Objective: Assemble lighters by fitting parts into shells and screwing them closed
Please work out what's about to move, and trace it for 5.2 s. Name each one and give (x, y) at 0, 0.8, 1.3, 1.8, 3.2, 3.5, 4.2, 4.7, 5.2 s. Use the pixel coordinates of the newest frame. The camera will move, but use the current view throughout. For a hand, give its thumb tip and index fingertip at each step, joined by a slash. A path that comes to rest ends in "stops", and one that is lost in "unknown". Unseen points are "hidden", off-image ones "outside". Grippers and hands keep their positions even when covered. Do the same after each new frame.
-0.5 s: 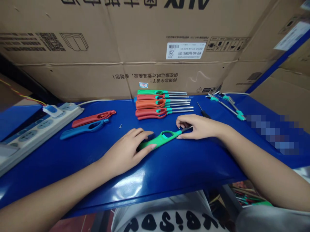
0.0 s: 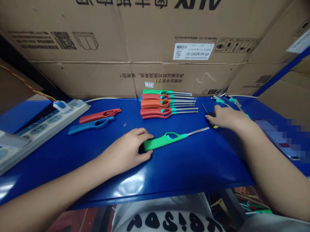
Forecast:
green utility lighter: (170, 139) (167, 133) (171, 145) (178, 143) (180, 139) stops
black and yellow screwdriver: (210, 118) (159, 121) (131, 122) (157, 108) (177, 117) (177, 118) (181, 119) (180, 121) (178, 120)
tiny silver screw: (124, 126) (124, 126) (124, 127) (140, 126) (158, 140) (158, 144) (159, 147) stops
left hand: (151, 150)/(155, 138) (153, 146)/(156, 138) (153, 150)/(159, 144) (161, 152)/(167, 142) (159, 145)/(162, 144) (160, 147)/(162, 148) (161, 149)/(163, 151) (163, 152)/(164, 153) (163, 152)/(165, 152)
right hand: (206, 116)/(213, 114) (158, 118)/(160, 118) (137, 122)/(139, 121) (166, 94)/(166, 102) (185, 91)/(179, 107) (185, 94)/(179, 110) (177, 104)/(177, 112) (179, 103)/(180, 110) (178, 100)/(177, 112)

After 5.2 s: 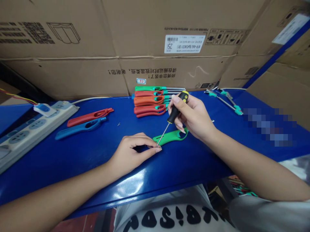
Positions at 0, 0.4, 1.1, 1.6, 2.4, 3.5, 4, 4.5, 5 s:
green utility lighter: (176, 135) (176, 136) (167, 138) (168, 138) (166, 138) (170, 137) (172, 137) (170, 138) (169, 138)
black and yellow screwdriver: (173, 116) (173, 116) (164, 125) (168, 115) (164, 118) (154, 124) (163, 122) (158, 122) (156, 122)
tiny silver screw: (157, 146) (157, 145) (159, 149) (159, 141) (156, 140) (152, 142) (152, 143) hidden hidden
left hand: (160, 149)/(162, 149) (160, 149)/(161, 149) (162, 152)/(162, 154) (161, 150)/(161, 139) (158, 148)/(163, 136) (158, 148)/(161, 142) stops
right hand: (172, 95)/(172, 107) (173, 95)/(172, 108) (161, 127)/(155, 100) (160, 124)/(165, 91) (158, 128)/(161, 98) (155, 123)/(144, 104) (153, 123)/(151, 107) (159, 119)/(145, 103) (161, 120)/(140, 104)

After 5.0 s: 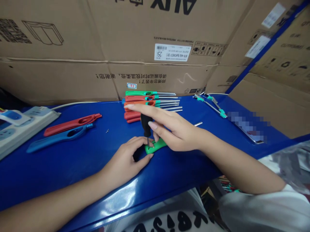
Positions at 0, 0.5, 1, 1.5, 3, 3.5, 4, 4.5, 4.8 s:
green utility lighter: (161, 144) (161, 144) (162, 143) (163, 144) (163, 143) (164, 143) (167, 141) stops
black and yellow screwdriver: (147, 128) (150, 131) (152, 133) (157, 132) (150, 131) (150, 131) (155, 126) (158, 127) (149, 130)
right hand: (152, 126)/(130, 111) (155, 130)/(133, 116) (153, 134)/(141, 121) (150, 133)/(147, 121) (156, 130)/(136, 114) (154, 130)/(138, 116) (152, 124)/(147, 110) (148, 131)/(147, 116) (151, 128)/(134, 112)

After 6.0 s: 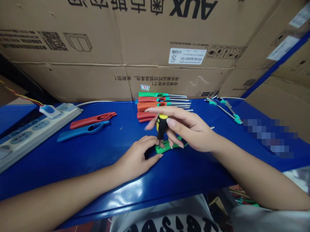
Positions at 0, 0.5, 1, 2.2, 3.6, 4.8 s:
green utility lighter: (175, 144) (176, 144) (182, 141) (177, 136) (159, 95) (160, 94)
black and yellow screwdriver: (161, 131) (168, 130) (190, 116) (223, 109) stops
red lighter shell half: (93, 121) (93, 121) (93, 121) (93, 121) (93, 121) (105, 101)
left hand: (161, 154)/(165, 149) (161, 154)/(164, 148) (160, 154)/(163, 144) (154, 140)/(162, 130) (142, 94)/(142, 90) (118, 110)/(119, 107)
right hand: (168, 124)/(151, 114) (165, 129)/(158, 119) (191, 104)/(189, 104) (202, 134)/(198, 128) (182, 96)/(183, 97) (172, 129)/(166, 126)

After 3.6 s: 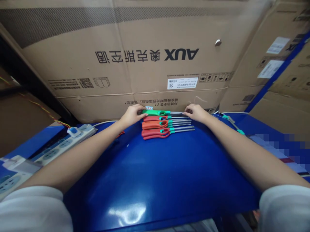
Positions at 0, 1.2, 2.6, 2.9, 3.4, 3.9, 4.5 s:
red lighter shell half: (121, 133) (118, 126) (172, 156) (171, 155) (171, 156) (169, 154) (169, 164)
left hand: (147, 114)/(147, 111) (127, 129)/(128, 126) (161, 162)/(165, 154) (160, 160)/(162, 152) (160, 160)/(162, 152) (159, 161)/(161, 152) (158, 154)/(159, 146)
right hand: (183, 113)/(185, 114) (172, 146)/(167, 143) (182, 155)/(181, 151) (183, 162)/(182, 158) (184, 163)/(181, 162) (180, 158)/(180, 157) (177, 154)/(177, 155)

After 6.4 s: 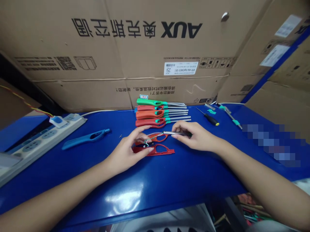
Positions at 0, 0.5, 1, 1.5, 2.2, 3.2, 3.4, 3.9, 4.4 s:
metal nozzle tube with wires: (170, 133) (170, 147) (175, 149) (174, 148) (173, 149) (171, 148) (170, 148) (165, 149) (165, 149)
left hand: (152, 148)/(152, 128) (150, 142)/(150, 140) (151, 149)/(153, 148) (150, 150)/(153, 149) (152, 149)/(153, 149) (151, 150)/(152, 151) (151, 148)/(153, 150) (150, 146)/(152, 148) (150, 148)/(151, 148)
right hand: (174, 137)/(174, 134) (177, 149)/(178, 152) (180, 151)/(181, 150) (180, 150)/(177, 151) (181, 149)/(180, 152) (168, 152)/(162, 148) (167, 153)/(165, 151) (167, 152)/(167, 150) (167, 153)/(169, 151)

